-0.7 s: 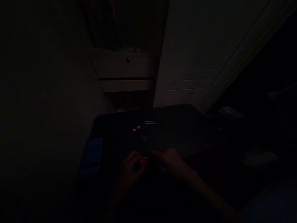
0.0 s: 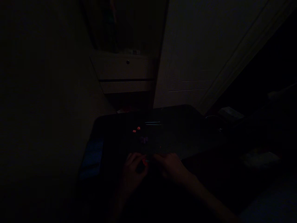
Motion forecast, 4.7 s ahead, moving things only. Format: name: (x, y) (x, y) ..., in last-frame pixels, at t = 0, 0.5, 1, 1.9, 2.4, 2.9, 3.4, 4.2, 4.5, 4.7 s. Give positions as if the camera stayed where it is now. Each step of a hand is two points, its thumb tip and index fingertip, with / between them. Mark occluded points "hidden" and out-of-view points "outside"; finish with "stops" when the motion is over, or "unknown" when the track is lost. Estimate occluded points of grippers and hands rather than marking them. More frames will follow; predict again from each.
left hand: (144, 163)/(147, 157) (147, 164)/(149, 161) (147, 163)/(150, 161) (148, 165)/(149, 160) (148, 165)/(149, 162) (144, 164)/(149, 154) (147, 163)/(148, 154) stops
right hand: (158, 165)/(150, 161) (160, 163)/(154, 162) (160, 164)/(153, 165) (160, 163)/(153, 162) (158, 167)/(151, 167) (161, 164)/(152, 161) (160, 166)/(152, 163) (158, 163)/(150, 161) (160, 165)/(151, 166) (161, 167)/(153, 166)

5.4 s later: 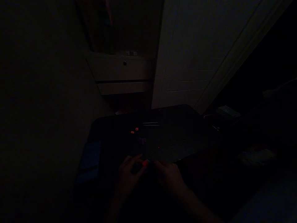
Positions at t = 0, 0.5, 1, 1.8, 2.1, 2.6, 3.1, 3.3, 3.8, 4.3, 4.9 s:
left hand: (144, 163)/(143, 155) (144, 163)/(144, 154) (143, 164)/(144, 154) (145, 165)/(146, 153) (145, 165)/(146, 154) (145, 164)/(147, 154) (144, 166)/(147, 155) (145, 164)/(147, 153) stops
right hand: (158, 170)/(150, 165) (156, 172)/(147, 164) (154, 172)/(145, 163) (158, 175)/(151, 169) (157, 177)/(148, 168) (157, 175)/(146, 164) (155, 171)/(145, 166) (159, 170)/(152, 167) stops

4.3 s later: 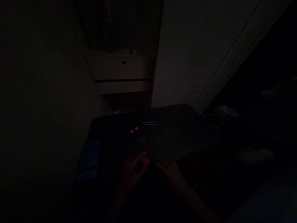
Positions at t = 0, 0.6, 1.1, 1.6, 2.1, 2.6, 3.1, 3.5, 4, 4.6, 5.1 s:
left hand: (146, 162)/(147, 152) (146, 163)/(148, 152) (147, 163)/(146, 149) (147, 163)/(146, 150) (145, 166)/(146, 153) (147, 167)/(147, 153) (147, 167)/(147, 152) (146, 167)/(147, 152) (147, 168)/(149, 156) (148, 169)/(150, 162) (149, 168)/(151, 163)
right hand: (158, 168)/(149, 162) (158, 168)/(151, 167) (156, 171)/(147, 164) (158, 169)/(152, 165) (157, 169)/(150, 165) (158, 167)/(152, 166) (161, 171)/(150, 169) (161, 172)/(148, 170) (158, 172)/(149, 169) (157, 170)/(150, 170) (154, 169)/(151, 168)

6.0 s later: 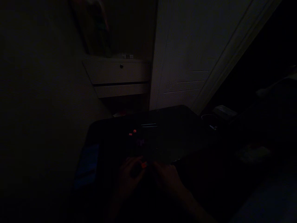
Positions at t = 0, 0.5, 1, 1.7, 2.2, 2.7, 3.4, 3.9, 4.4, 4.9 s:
right hand: (154, 170)/(150, 167) (151, 166)/(150, 167) (153, 169)/(147, 166) (156, 165)/(153, 166) (153, 163)/(151, 165) (153, 165)/(152, 169) (152, 162)/(151, 165) (150, 163)/(148, 165) (152, 164)/(150, 163) (151, 166)/(151, 166)

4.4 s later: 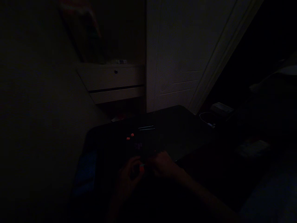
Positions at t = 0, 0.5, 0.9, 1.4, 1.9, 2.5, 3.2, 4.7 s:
right hand: (151, 167)/(149, 166) (150, 168)/(150, 169) (152, 170)/(151, 171) (153, 171)/(151, 171) (150, 168)/(149, 169) (152, 173)/(152, 169) (145, 167)/(145, 168) (150, 171)/(150, 172)

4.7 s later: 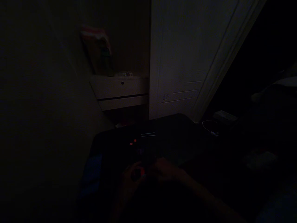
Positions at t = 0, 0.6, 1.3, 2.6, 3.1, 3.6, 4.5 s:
small red-orange bead piece: (142, 172) (142, 176) (142, 175) (143, 178) (143, 177) (144, 177) (145, 173)
small dark-handled pliers: (151, 170) (151, 169) (152, 171) (151, 181) (151, 181) (151, 181) (155, 179)
left hand: (143, 175)/(142, 162) (145, 177)/(143, 175) (145, 174)/(144, 172) (145, 178)/(147, 177) (146, 178)/(146, 176) (146, 177)/(146, 176) (145, 174)/(145, 171)
right hand: (150, 175)/(150, 177) (151, 168)/(148, 170) (151, 168)/(150, 173) (149, 180)/(148, 186) (151, 177)/(151, 186) (149, 178)/(148, 187) (153, 177)/(153, 185)

